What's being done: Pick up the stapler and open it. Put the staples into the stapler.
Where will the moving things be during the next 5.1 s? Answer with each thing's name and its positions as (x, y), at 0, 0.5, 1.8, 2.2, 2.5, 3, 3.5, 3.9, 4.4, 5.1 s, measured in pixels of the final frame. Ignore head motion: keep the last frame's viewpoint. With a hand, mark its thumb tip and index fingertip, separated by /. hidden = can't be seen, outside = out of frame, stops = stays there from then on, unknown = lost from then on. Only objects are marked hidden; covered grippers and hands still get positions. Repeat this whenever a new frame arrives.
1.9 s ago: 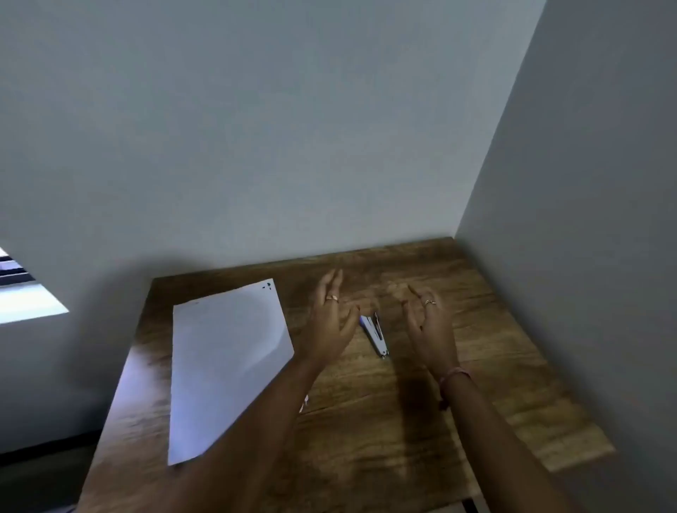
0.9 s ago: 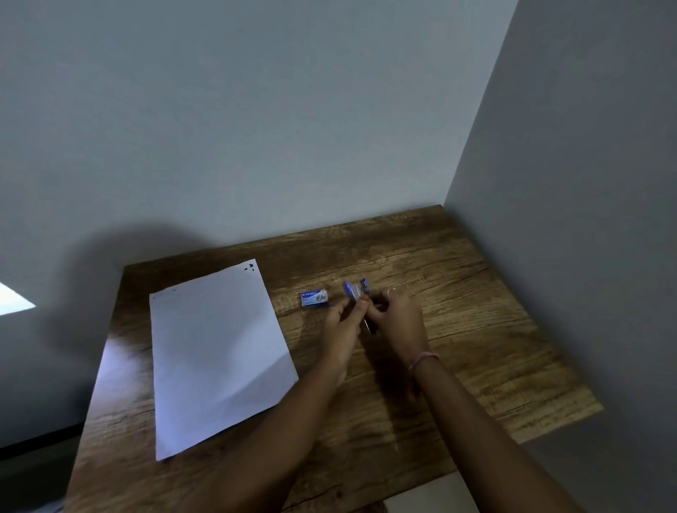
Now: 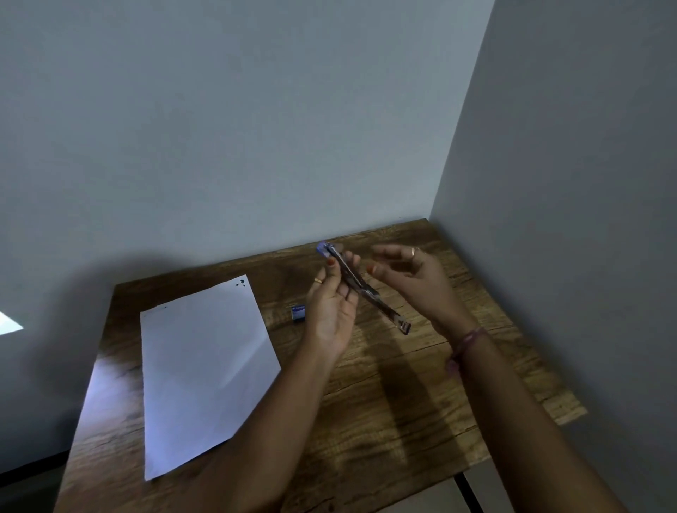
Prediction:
metal stapler with blue tips: (363, 288) (366, 282) (377, 302) (374, 304) (372, 311) (362, 327) (358, 328) (357, 322) (362, 316) (358, 324)
left hand: (339, 262)/(345, 253) (355, 248)/(362, 240) (380, 287)/(391, 288) (376, 289)/(386, 292) (374, 297)/(385, 299) (362, 316)/(371, 317) (361, 321)/(369, 323) (359, 314)/(367, 318) (363, 309)/(372, 312) (362, 314)/(368, 318)
right hand: (370, 269)/(370, 250) (355, 253)/(364, 252) (403, 257)/(398, 241) (396, 266)/(387, 254) (386, 271)/(381, 267) (367, 312)/(371, 307) (374, 307)/(368, 310) (373, 305)/(365, 300) (380, 294)/(374, 288) (374, 303)/(372, 304)

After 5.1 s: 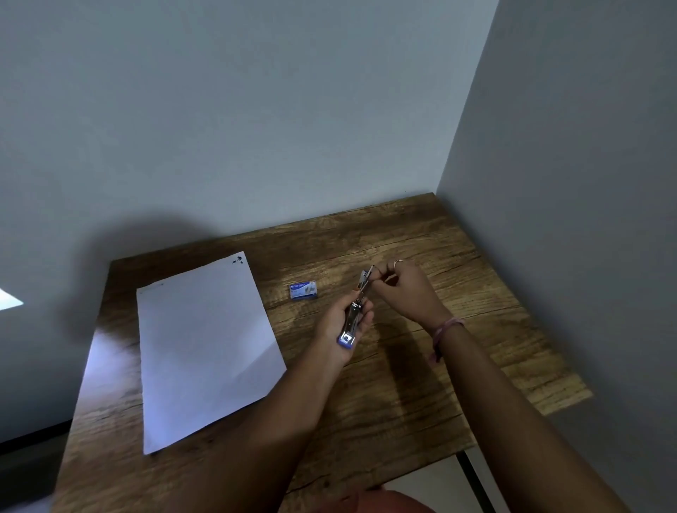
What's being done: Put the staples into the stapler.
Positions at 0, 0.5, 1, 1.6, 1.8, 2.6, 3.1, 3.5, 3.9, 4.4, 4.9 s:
metal stapler with blue tips: (357, 305) (357, 304) (349, 299) (355, 302) (350, 302) (346, 288) (353, 295) (339, 288) (343, 281) (384, 272) (387, 276)
left hand: (361, 294)/(368, 297) (360, 292)/(366, 297) (352, 286)/(360, 288) (356, 291)/(364, 294) (350, 289)/(360, 291) (354, 285)/(353, 275) (353, 292)/(354, 281) (338, 275)/(349, 276) (341, 276)/(348, 270) (314, 285)/(309, 271) (301, 294)/(292, 265)
right hand: (374, 282)/(372, 284) (369, 296)/(369, 286) (384, 295)/(372, 280) (396, 280)/(382, 266) (385, 291)/(369, 278) (410, 307)/(406, 293) (407, 306)/(406, 295) (407, 302)/(400, 291) (345, 303)/(355, 291) (397, 283)/(401, 276) (402, 288)/(412, 272)

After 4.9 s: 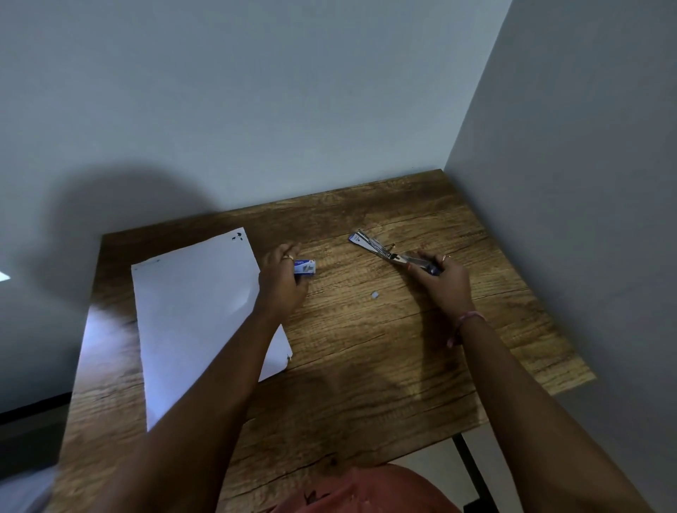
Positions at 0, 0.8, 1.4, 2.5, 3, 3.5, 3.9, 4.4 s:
small blue staple box: (304, 268) (329, 281) (326, 284) (313, 283) (310, 283) (330, 280) stops
left hand: (305, 273)/(295, 243) (323, 289)/(316, 270) (323, 293)/(324, 275) (311, 291)/(309, 265) stops
right hand: (410, 268)/(420, 253) (348, 285)/(351, 279) (331, 284)/(334, 289) (320, 274)/(323, 270) (313, 273)/(314, 266) (352, 280)/(357, 282) (385, 288)/(382, 284) (372, 294)/(373, 289)

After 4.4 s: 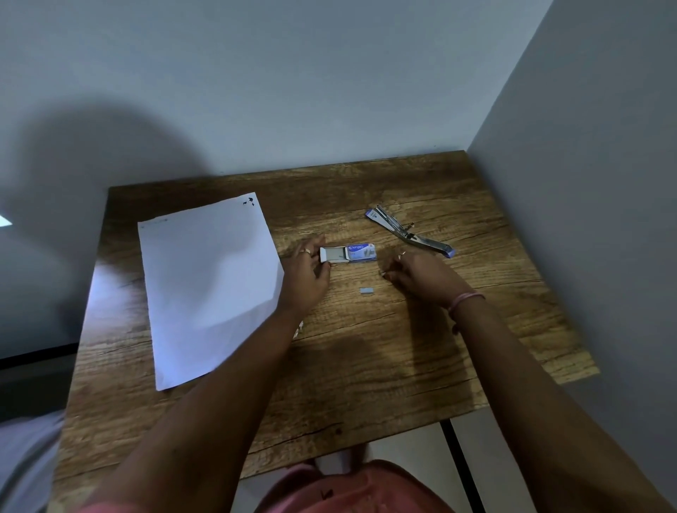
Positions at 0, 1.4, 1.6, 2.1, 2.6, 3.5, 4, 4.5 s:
small blue staple box: (351, 253) (334, 251) (336, 250) (339, 252) (337, 249) (337, 249) (337, 249) hidden
strip of staples: (366, 290) (366, 290) (366, 290) (367, 292) (418, 270) (414, 269) (405, 278) (447, 224)
left hand: (326, 262)/(323, 233) (327, 265)/(313, 227) (330, 261)/(316, 227) (335, 263)/(322, 229) (393, 217)/(386, 223) (415, 231)/(403, 230) (399, 215)/(396, 215) (411, 222)/(420, 222)
right hand: (386, 272)/(387, 267) (349, 265)/(343, 250) (353, 266)/(344, 250) (368, 298)/(366, 285) (423, 277)/(420, 267) (421, 275)/(416, 267) (411, 284)/(407, 274) (458, 233)/(455, 217)

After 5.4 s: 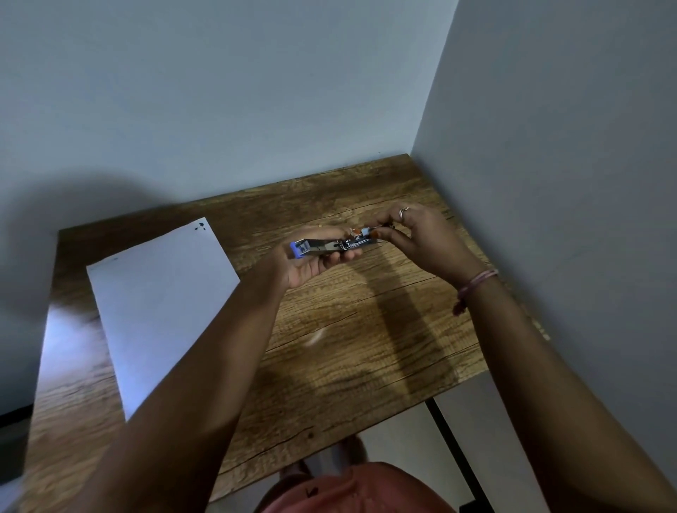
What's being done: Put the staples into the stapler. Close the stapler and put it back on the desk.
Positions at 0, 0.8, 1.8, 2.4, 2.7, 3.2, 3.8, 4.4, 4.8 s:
metal stapler with blue tips: (338, 245) (338, 248) (335, 251) (337, 253) (337, 252) (336, 253) (342, 265) stops
strip of staples: (367, 232) hidden (360, 244) (361, 248) (360, 246) (374, 241) (363, 229) (357, 232) (353, 225)
left hand: (347, 232)/(356, 241) (345, 239)/(352, 245) (345, 241)/(353, 250) (344, 244)/(353, 254) (343, 242)/(351, 250) (341, 243)/(351, 251) (343, 256)/(350, 261) (342, 259)/(350, 265) (341, 257)/(346, 260)
right hand: (377, 231)/(368, 225) (400, 217)/(409, 206) (366, 246)/(360, 230) (377, 250)/(366, 224) (398, 236)/(368, 236) (424, 232)/(390, 232) (342, 256)/(363, 233) (338, 255)/(334, 247) (338, 248)/(333, 242)

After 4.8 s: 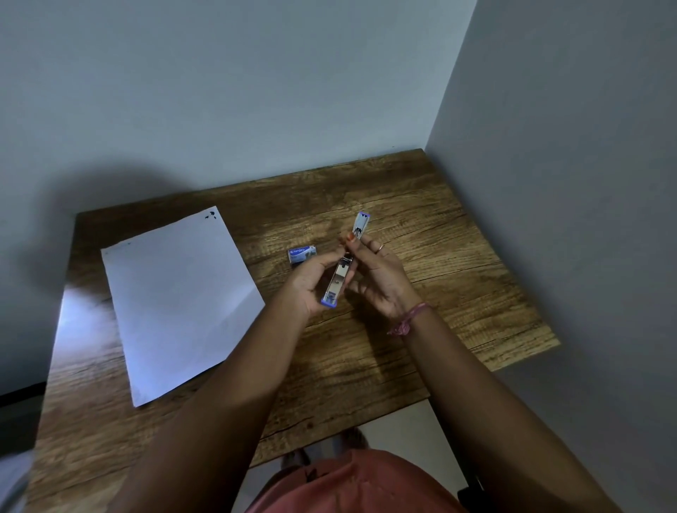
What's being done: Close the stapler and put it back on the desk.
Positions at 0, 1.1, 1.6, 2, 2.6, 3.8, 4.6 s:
metal stapler with blue tips: (347, 259) (347, 254) (359, 263) (357, 259) (347, 253) (358, 306) (357, 320)
left hand: (348, 250)/(353, 254) (347, 242)/(351, 243) (357, 253)/(361, 237) (347, 246)/(358, 239) (341, 242)/(350, 237) (357, 300)/(370, 297) (355, 314)/(364, 312)
right hand: (345, 241)/(340, 235) (359, 226)/(353, 226) (352, 235)/(353, 237) (346, 230)/(349, 231) (358, 226)/(351, 223) (376, 271)/(362, 264) (361, 303)/(359, 296)

